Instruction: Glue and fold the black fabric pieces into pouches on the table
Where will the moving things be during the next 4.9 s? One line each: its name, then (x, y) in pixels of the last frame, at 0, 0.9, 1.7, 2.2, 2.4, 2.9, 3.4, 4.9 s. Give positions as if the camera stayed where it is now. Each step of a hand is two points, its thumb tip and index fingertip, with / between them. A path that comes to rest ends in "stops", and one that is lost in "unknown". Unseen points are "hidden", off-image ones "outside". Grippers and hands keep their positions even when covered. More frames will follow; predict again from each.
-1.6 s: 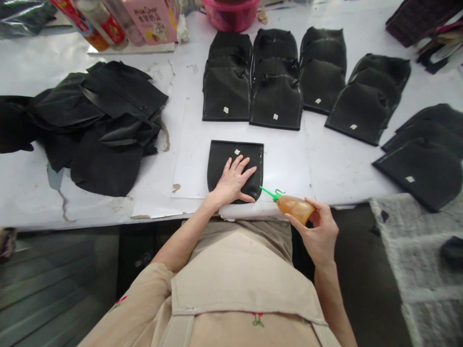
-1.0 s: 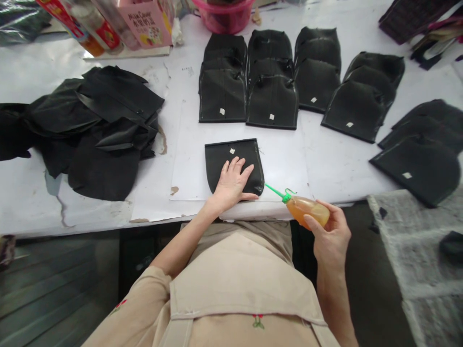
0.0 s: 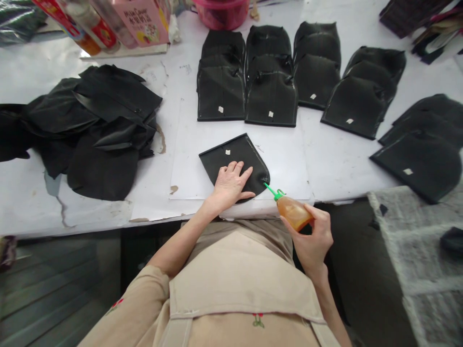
amber glue bottle with green nozzle: (293, 212) (294, 214) (285, 218) (283, 218) (277, 220) (272, 219) (274, 219) (302, 220)
black fabric pouch with white sticker: (236, 168) (237, 167) (237, 167) (237, 166) (238, 165) (237, 166) (237, 166) (245, 164)
left hand: (252, 193)/(251, 169) (254, 192)/(249, 168) (245, 199)/(250, 172) (238, 203)/(246, 176) (240, 203)/(247, 176) (236, 200)/(246, 177) (236, 195)/(246, 178) (256, 192)/(257, 170)
right hand: (283, 218)/(304, 207) (285, 218)/(304, 207) (278, 223)/(296, 209) (276, 224)/(293, 209) (271, 227)/(288, 212) (265, 227)/(281, 212) (269, 226)/(282, 212) (295, 226)/(315, 214)

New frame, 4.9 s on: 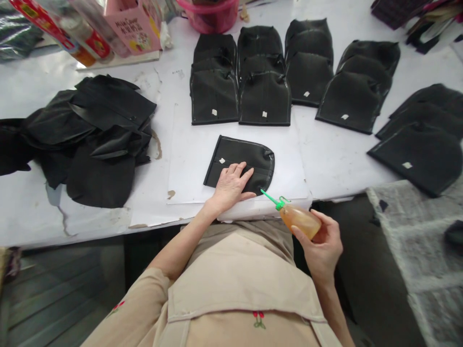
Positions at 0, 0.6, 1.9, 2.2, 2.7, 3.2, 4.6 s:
amber glue bottle with green nozzle: (299, 220) (293, 219) (281, 220) (277, 220) (262, 215) (250, 213) (404, 212)
black fabric pouch with white sticker: (240, 165) (240, 167) (241, 169) (241, 169) (242, 168) (241, 168) (248, 175)
left hand: (252, 193)/(252, 171) (254, 194)/(252, 170) (242, 179)/(246, 171) (223, 176)/(225, 167) (213, 177)/(213, 166) (214, 178)/(213, 168) (222, 170)/(217, 168)
right hand: (292, 225)/(312, 213) (283, 224)/(305, 213) (272, 227)/(292, 214) (268, 227)/(288, 213) (255, 223)/(272, 208) (243, 221)/(257, 204) (439, 216)/(405, 203)

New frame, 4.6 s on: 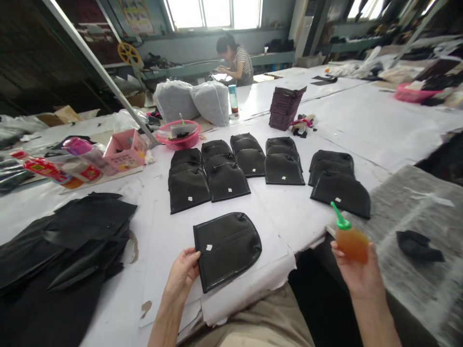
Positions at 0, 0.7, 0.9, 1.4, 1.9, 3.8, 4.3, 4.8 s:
amber glue bottle with green nozzle: (352, 242) (379, 244) (376, 244) (377, 244) (377, 244) hidden (266, 242) (268, 242)
black fabric pouch with white sticker: (227, 249) (252, 206) (256, 178) (264, 155) (267, 165) (258, 176) stops
black fabric pouch with white sticker: (98, 217) (98, 217) (98, 217) (98, 217) (98, 217) (98, 217) (96, 215) (133, 232)
left hand: (202, 253)/(197, 251) (238, 223)/(234, 202) (248, 189)/(244, 175) (259, 164)/(256, 161) (265, 175)/(261, 172) (112, 247)/(111, 248) (131, 218)/(124, 217) unknown
right hand: (367, 239)/(349, 233) (395, 241)/(375, 235) (393, 242)/(372, 236) stops

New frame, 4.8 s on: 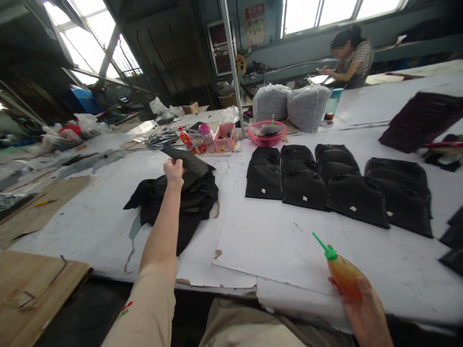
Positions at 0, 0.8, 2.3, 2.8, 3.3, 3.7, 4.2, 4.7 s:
black fabric pouch with white sticker: (219, 198) (279, 265) (268, 260) (261, 248) (261, 249) (260, 247) (273, 251) (272, 248)

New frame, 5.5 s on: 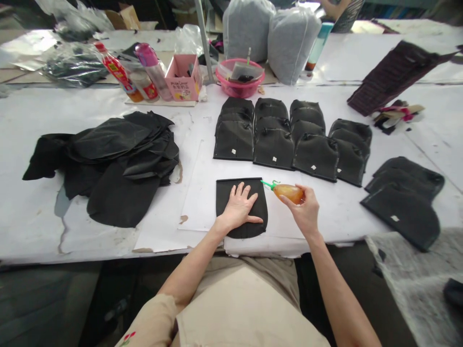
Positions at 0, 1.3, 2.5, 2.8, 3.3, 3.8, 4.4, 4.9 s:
amber glue bottle with green nozzle: (289, 194) (287, 190) (295, 215) (297, 222) (298, 229) (300, 240) (300, 253) (301, 253)
left hand: (262, 221)/(256, 195) (261, 221)/(256, 195) (260, 220)/(255, 195) (261, 220)/(255, 195) (259, 232)/(261, 218) stops
right hand: (281, 195)/(294, 186) (278, 191)/(291, 181) (287, 219)/(301, 206) (289, 226)/(303, 213) (290, 232)/(304, 219) (292, 243)/(306, 229) (294, 257)/(308, 242) (296, 259)/(308, 244)

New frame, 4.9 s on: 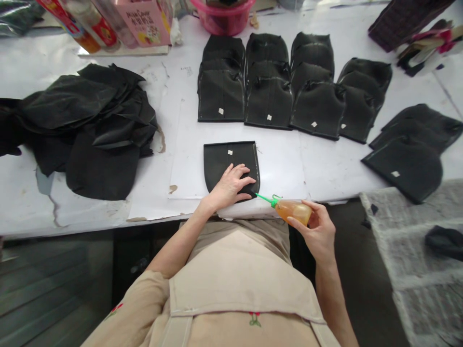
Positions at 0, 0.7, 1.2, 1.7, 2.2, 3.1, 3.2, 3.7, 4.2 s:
amber glue bottle with green nozzle: (293, 212) (295, 211) (308, 209) (299, 206) (298, 206) (286, 214) (285, 214) (280, 218) (271, 217)
left hand: (249, 195)/(254, 183) (249, 194)/(253, 183) (261, 179)/(258, 170) (260, 179)/(258, 170) (260, 179)/(258, 169) (260, 178)/(258, 168) (258, 179)/(257, 168) (244, 184)/(246, 177) (244, 184)/(247, 177)
right hand: (288, 217)/(301, 203) (290, 216)/(303, 202) (301, 211)/(319, 202) (291, 210)/(310, 199) (290, 210)/(309, 200) (280, 219)/(296, 205) (279, 219)/(295, 206) (273, 223)/(288, 208) (265, 225)/(279, 209)

